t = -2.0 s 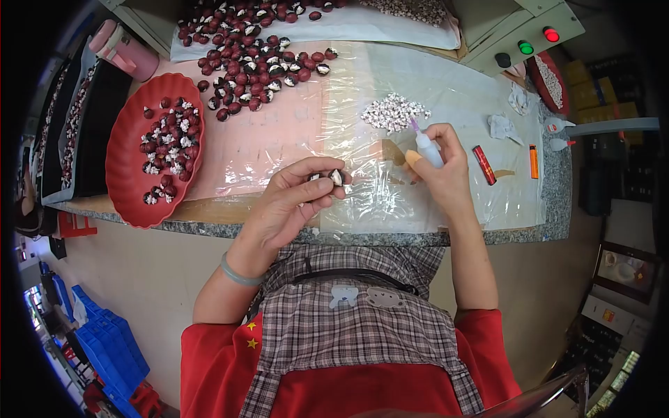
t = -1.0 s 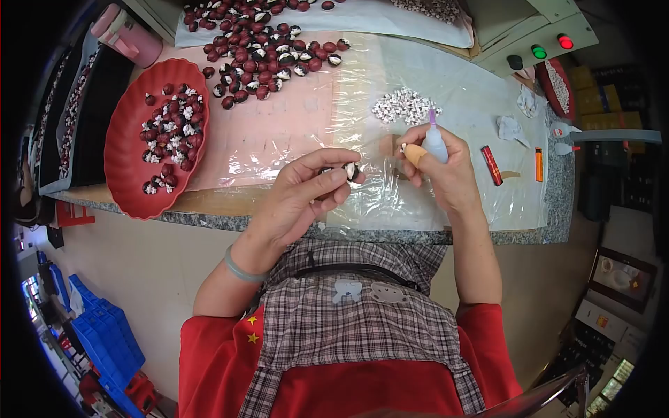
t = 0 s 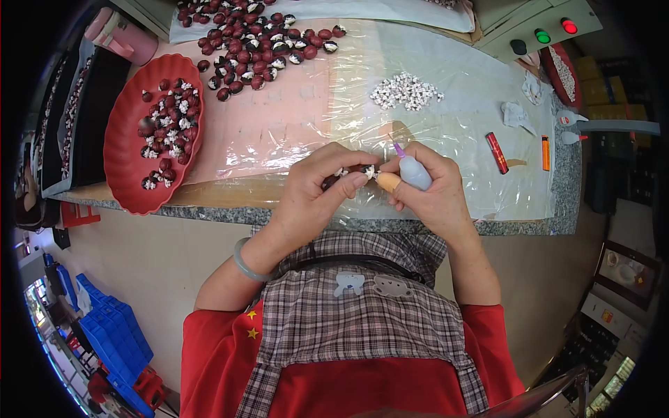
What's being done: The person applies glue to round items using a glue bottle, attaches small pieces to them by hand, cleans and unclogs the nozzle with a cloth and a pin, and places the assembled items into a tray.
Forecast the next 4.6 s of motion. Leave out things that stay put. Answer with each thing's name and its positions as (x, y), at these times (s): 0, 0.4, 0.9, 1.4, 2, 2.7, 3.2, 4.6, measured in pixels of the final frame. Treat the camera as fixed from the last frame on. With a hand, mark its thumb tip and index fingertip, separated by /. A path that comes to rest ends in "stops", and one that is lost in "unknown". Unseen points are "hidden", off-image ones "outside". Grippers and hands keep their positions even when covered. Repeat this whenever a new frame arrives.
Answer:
glue bottle with purple nozzle: (414, 171) (414, 181) (418, 184) (414, 183) (434, 161) (444, 168) (428, 159) (438, 179)
dark red, black and white ball: hidden hidden hidden hidden hidden hidden (334, 134) (362, 167)
left hand: (363, 178)/(373, 160) (360, 182)/(372, 163) (362, 186)/(370, 167) (360, 187)/(367, 164) (233, 129)/(236, 107) (271, 78)/(275, 62) (330, 139)/(337, 121) (355, 172)/(365, 153)
right hand: (382, 179)/(390, 175) (380, 181)/(384, 178) (383, 183)/(388, 179) (378, 178)/(382, 179) (400, 160)/(401, 154) (412, 166)/(415, 163) (425, 169)/(427, 140) (424, 185)/(447, 146)

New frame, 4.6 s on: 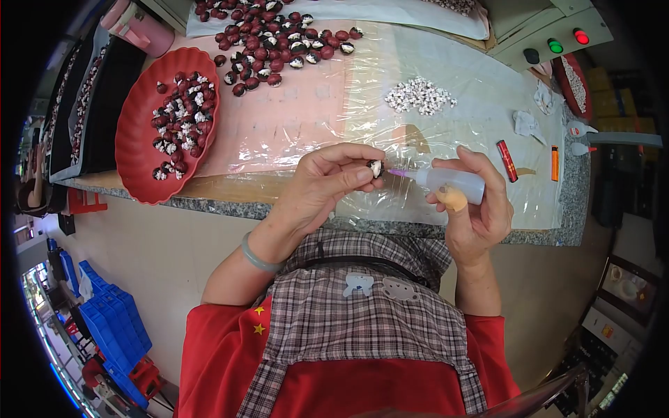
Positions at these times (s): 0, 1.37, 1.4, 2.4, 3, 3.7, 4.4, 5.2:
glue bottle with purple nozzle: (450, 183) (469, 152) (471, 152) (449, 128) (456, 164) (435, 184) (448, 172) (434, 183)
dark red, black and white ball: hidden hidden hidden hidden hidden hidden (259, 119) (330, 126)
small white piece: hidden hidden hidden hidden (411, 164) (395, 172) hidden hidden
left hand: (368, 173)/(379, 154) (360, 175)/(378, 155) (360, 175)/(379, 156) (361, 170)/(378, 153) (374, 174)/(386, 156) (382, 183)/(386, 163) (280, 122)/(284, 98) (324, 115)/(332, 102)
right hand: (435, 188)/(460, 150) (457, 159)/(469, 142) (455, 156)/(469, 142) (442, 133)/(441, 118) (420, 168)/(419, 162) (404, 179)/(402, 173) (418, 170)/(414, 152) (439, 174)/(431, 157)

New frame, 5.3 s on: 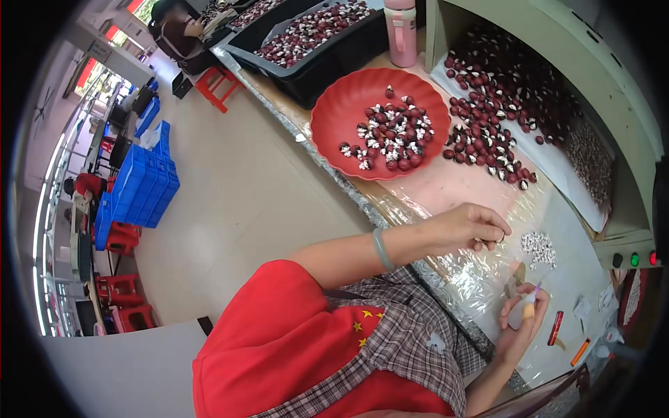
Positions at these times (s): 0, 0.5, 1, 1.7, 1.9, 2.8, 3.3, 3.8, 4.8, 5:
glue bottle with purple nozzle: (523, 308) (539, 303) (545, 306) (537, 312) (535, 311) (559, 304) (544, 277) (552, 282) (522, 299) (518, 299)
dark red, black and white ball: (500, 237) (503, 261) (505, 275) (502, 277) (501, 277) (500, 272) (498, 270) (497, 269) (500, 276) (500, 277)
left hand: (499, 235)/(507, 235) (498, 256)/(509, 252) (502, 273)/(511, 268) (499, 274)/(509, 269) (498, 275)/(508, 270) (497, 268)/(507, 264) (496, 266)/(505, 263) (495, 266)/(504, 262) (496, 277)/(505, 270) (497, 279)/(506, 271)
right hand: (533, 302)/(533, 290) (543, 302)/(551, 290) (552, 309)/(562, 291) (536, 313)/(555, 298) (534, 311)/(552, 298) (555, 304)/(567, 298) (535, 273)/(544, 271) (543, 276)/(548, 270) (506, 290)/(510, 288) (504, 290)/(508, 289)

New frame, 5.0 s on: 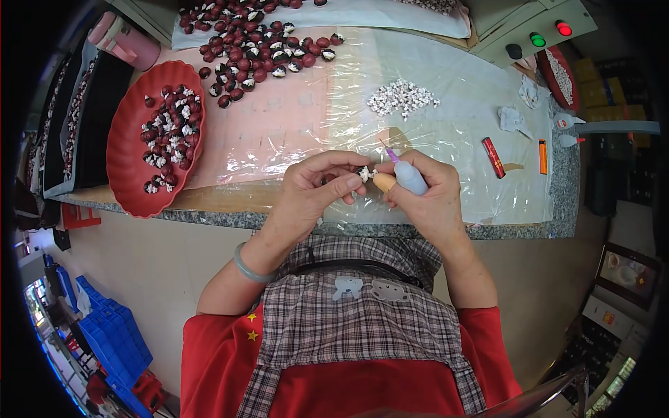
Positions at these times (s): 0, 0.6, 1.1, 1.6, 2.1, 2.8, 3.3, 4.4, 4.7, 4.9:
glue bottle with purple nozzle: (409, 177) (408, 186) (412, 190) (436, 167) (440, 174) (434, 168) (442, 174) (427, 184) (458, 159) (457, 138)
dark red, black and white ball: (362, 173) (362, 176) (366, 181) (180, 106) hidden hidden hidden hidden hidden hidden
dark red, black and white ball: hidden hidden hidden hidden hidden (346, 158) (358, 171) (361, 174) (350, 169) (343, 167)
left hand: (358, 179)/(365, 160) (359, 184)/(367, 165) (361, 187)/(371, 170) (179, 120)/(184, 97) (247, 91)/(249, 76) (341, 166)/(350, 146) (353, 177)/(364, 157) (356, 180)/(366, 161) (346, 174)/(355, 155) (337, 172)/(347, 154)
right hand: (380, 182)/(387, 176) (376, 184)/(381, 179) (381, 187)/(382, 186) (401, 166)/(404, 160) (406, 172)/(411, 167) (425, 175)/(431, 150) (442, 179)/(456, 141) (421, 190)/(439, 156) (460, 163)/(471, 140) (448, 147)/(459, 127)

